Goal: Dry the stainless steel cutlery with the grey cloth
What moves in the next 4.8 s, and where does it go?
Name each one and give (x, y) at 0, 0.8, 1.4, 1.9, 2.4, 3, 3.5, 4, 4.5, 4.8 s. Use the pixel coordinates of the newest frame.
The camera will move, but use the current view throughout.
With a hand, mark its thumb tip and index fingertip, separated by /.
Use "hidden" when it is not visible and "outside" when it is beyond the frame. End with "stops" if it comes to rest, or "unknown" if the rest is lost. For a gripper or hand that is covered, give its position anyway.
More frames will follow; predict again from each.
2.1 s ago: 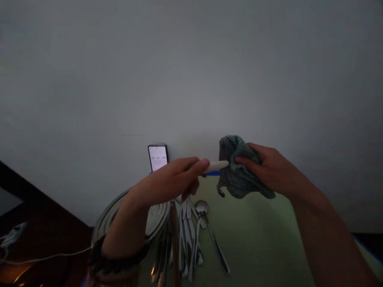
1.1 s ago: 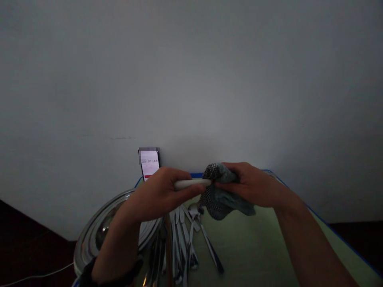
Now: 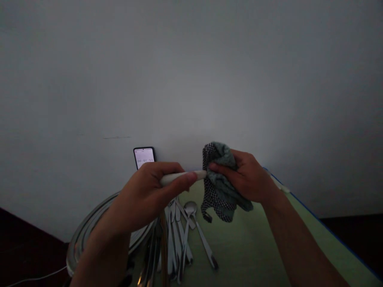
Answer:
white-handled steel fork: (196, 175) (194, 167) (191, 172) (188, 178) (189, 178) (203, 180) (199, 176) (193, 182) (191, 168) (183, 161)
grey cloth: (222, 182) (215, 177) (213, 179) (214, 182) (213, 182) (228, 185) (222, 178) (219, 193) (232, 159) (226, 151)
left hand: (194, 177)/(186, 192) (172, 150)/(173, 161) (158, 150)/(148, 147) (156, 159)/(132, 151) (145, 149)/(131, 146) (204, 187)/(198, 195) (201, 181)/(196, 187) (192, 188)/(188, 190) (180, 180)/(185, 186) (177, 171)/(176, 181)
right hand: (208, 167)/(211, 171) (208, 160)/(211, 165) (205, 163)/(209, 170) (203, 167)/(206, 172) (202, 167)/(206, 173) (218, 176)/(215, 177) (209, 169)/(211, 169) (208, 187)/(202, 181) (226, 149)/(226, 155) (247, 130)/(219, 129)

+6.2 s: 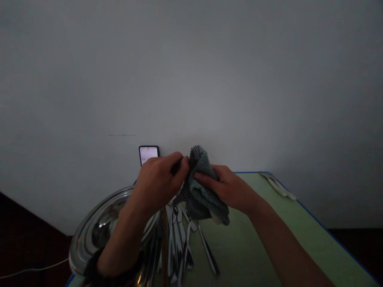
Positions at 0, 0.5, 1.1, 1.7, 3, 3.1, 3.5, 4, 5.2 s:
white-handled steel fork: (202, 190) (199, 205) (201, 183) (200, 192) (202, 180) (203, 185) (203, 191) stops
grey cloth: (203, 188) (213, 162) (203, 214) (240, 189) (206, 186) (216, 202) (221, 212) (235, 217) (238, 209)
left hand: (189, 162)/(179, 176) (193, 172)/(182, 186) (194, 161)/(187, 176) (193, 176)/(185, 195) (198, 164)/(189, 184) (201, 168)/(189, 188) (200, 182)/(185, 202) (194, 181)/(187, 199) (194, 184)/(191, 197)
right hand: (195, 176)/(194, 183) (216, 154)/(205, 156) (198, 178)/(185, 184) (228, 158)/(229, 172) (200, 188)/(198, 180) (201, 188)/(204, 186) (199, 192)/(198, 198) (212, 205)/(210, 205) (218, 202)/(215, 199)

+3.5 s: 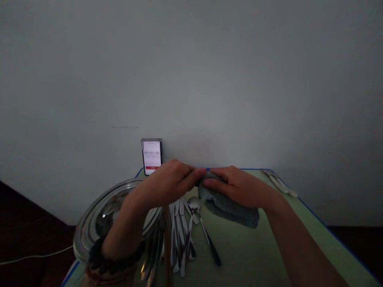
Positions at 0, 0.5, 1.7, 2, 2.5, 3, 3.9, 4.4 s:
white-handled steel fork: (208, 183) (210, 183) (210, 181) (203, 175) (191, 165) (193, 175) (204, 162) (200, 159)
grey cloth: (226, 203) (240, 208) (243, 201) (229, 207) (245, 193) (239, 211) (223, 195) (224, 198)
left hand: (205, 173)/(189, 192) (200, 171)/(191, 190) (199, 175)/(196, 188) (212, 184)/(203, 198) (175, 157)/(172, 171) (177, 164)/(169, 181) (203, 159)/(202, 167) (199, 154)/(199, 155)
right hand: (204, 183)/(202, 189) (217, 196)/(215, 196) (223, 193)/(220, 191) (204, 194)/(208, 198) (224, 176)/(223, 180) (219, 192)/(217, 191) (206, 170)/(209, 181) (207, 173)/(212, 182)

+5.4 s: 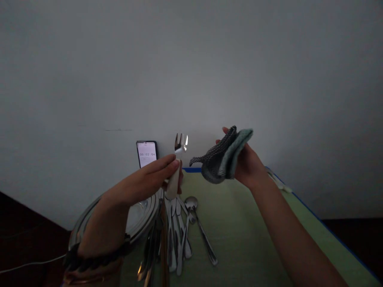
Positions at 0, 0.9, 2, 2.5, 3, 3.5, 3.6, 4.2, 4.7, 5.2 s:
white-handled steel fork: (177, 167) (192, 186) (195, 170) (195, 173) (196, 173) (192, 177) (193, 177) (190, 183) (186, 185) (189, 186)
grey cloth: (224, 155) (221, 204) (218, 179) (225, 179) (223, 183) (228, 190) (227, 187) (222, 195) (232, 188) (228, 194)
left hand: (184, 165)/(184, 173) (196, 168)/(189, 180) (193, 163)/(184, 177) (190, 165)/(188, 187) (194, 173)/(190, 185) (187, 177)/(180, 186) (191, 179)/(182, 188) (189, 186)/(182, 194) (187, 187)/(182, 200) (196, 185)/(184, 201)
right hand: (235, 136)/(224, 131) (199, 189)/(195, 192) (205, 168)/(198, 159) (213, 168)/(206, 158) (207, 171)/(212, 175) (216, 178)/(203, 174) (214, 177)/(206, 177) (204, 181)/(207, 184) (214, 177)/(213, 179) (212, 179)/(208, 184)

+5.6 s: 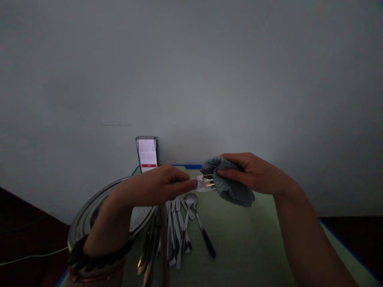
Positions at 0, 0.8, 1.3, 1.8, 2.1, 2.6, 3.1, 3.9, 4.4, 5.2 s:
white-handled steel fork: (191, 184) (192, 181) (192, 175) (191, 174) (193, 175) (184, 170) (186, 168) outside (238, 254) (241, 270)
grey cloth: (229, 182) (228, 183) (240, 206) (238, 202) (240, 204) (238, 191) (209, 188) (228, 196) (229, 193) (238, 191)
left hand: (199, 185)/(184, 202) (196, 185)/(188, 196) (198, 178)/(200, 180) (196, 178)/(201, 179) (197, 180)/(202, 178) (189, 173)/(192, 173) (191, 180)/(190, 176) (200, 197)/(200, 204) (237, 268)/(245, 261) (235, 270)/(237, 268)
right hand: (218, 174)/(208, 172) (218, 177)/(211, 174) (214, 179)/(220, 189) (214, 178)/(213, 185) (211, 179)/(209, 186) (223, 172)/(221, 178) (202, 175)/(197, 177) (215, 180)/(215, 183) (217, 184)/(217, 184) (226, 182)/(227, 183)

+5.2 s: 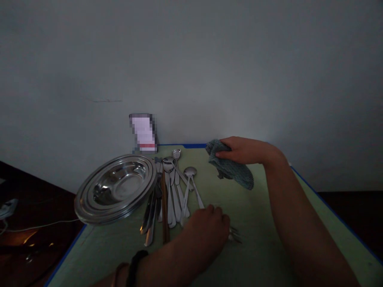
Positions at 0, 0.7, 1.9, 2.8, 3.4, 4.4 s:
white-handled steel fork: (226, 232) (177, 143) (188, 133) (176, 137) (177, 139) (172, 144)
grey cloth: (229, 165) (221, 127) (201, 126) (214, 161) (210, 158) (207, 161)
left hand: (221, 232)/(223, 230) (183, 151)/(183, 167) (191, 153)/(188, 155) (179, 149)/(180, 142) (180, 147)/(176, 155) (185, 152)/(172, 166)
right hand: (217, 156)/(218, 158) (236, 104)/(218, 117) (203, 106)/(196, 115) (198, 141)/(197, 149) (195, 141)/(198, 146) (190, 143)/(194, 150)

